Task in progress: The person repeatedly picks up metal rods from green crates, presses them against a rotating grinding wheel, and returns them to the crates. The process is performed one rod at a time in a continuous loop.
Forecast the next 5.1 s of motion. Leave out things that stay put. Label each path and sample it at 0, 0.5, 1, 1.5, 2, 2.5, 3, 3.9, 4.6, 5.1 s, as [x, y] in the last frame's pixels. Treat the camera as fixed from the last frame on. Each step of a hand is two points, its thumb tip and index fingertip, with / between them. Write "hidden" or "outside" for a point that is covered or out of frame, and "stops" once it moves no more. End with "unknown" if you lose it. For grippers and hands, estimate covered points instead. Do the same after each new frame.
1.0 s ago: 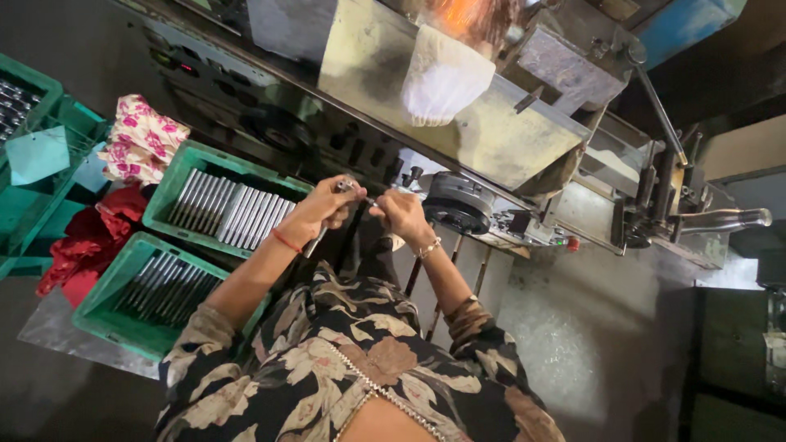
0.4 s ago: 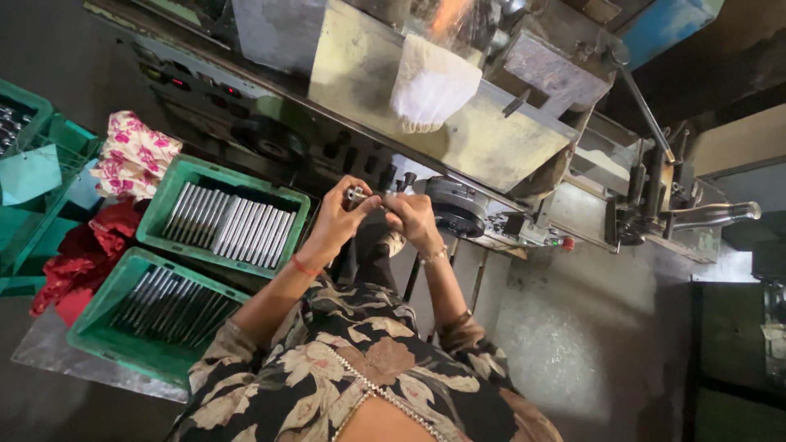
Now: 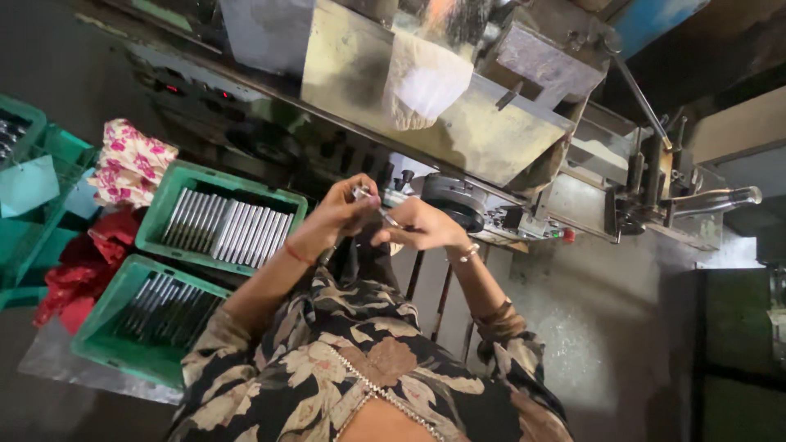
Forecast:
steel rod with clamp collar: [356, 200] [356, 205] [297, 226] [345, 107] [450, 22] [441, 31] [446, 17] outside outside outside
small metal key wrench: [388, 219] [395, 223] [416, 215] [578, 137] hidden hidden hidden hidden hidden hidden
long steel tailstock lever: [640, 101] [640, 101] [640, 101] [640, 101] [640, 101] [626, 104] [623, 109] [628, 100] [625, 107] [629, 107]
left hand: [376, 200]/[371, 199] [380, 201]/[371, 202] [312, 191]/[308, 195] [367, 113]/[359, 99] outside outside outside outside outside outside
right hand: [383, 238]/[379, 242] [388, 233]/[387, 248] [398, 214]/[423, 221] [566, 127]/[567, 141] [659, 118]/[658, 134] [660, 134]/[647, 149] [655, 143]/[645, 159] [672, 128]/[660, 145] [654, 145]/[646, 160] [654, 151]/[647, 163]

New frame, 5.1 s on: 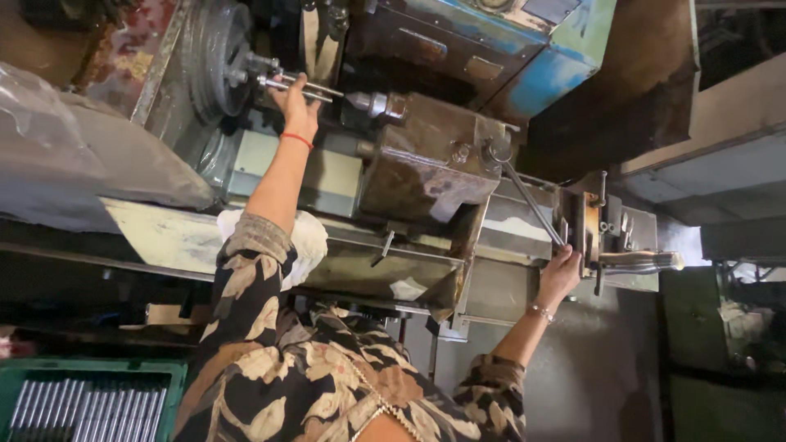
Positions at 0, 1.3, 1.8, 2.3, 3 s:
steel rod with clamp collar: [298, 91] [167, 283] [116, 357] [76, 417] [38, 428]
small metal key wrench: hidden hidden [145, 354] [121, 388] [78, 408]
left hand: [305, 63]/[274, 57] [188, 270]/[175, 279] [126, 330]/[134, 346] [92, 388]/[93, 414] [46, 410]/[64, 409]
right hand: [569, 241]/[566, 249] [441, 312]/[435, 310] [149, 342]/[147, 358] [124, 372]/[126, 387] [55, 422]/[54, 404]

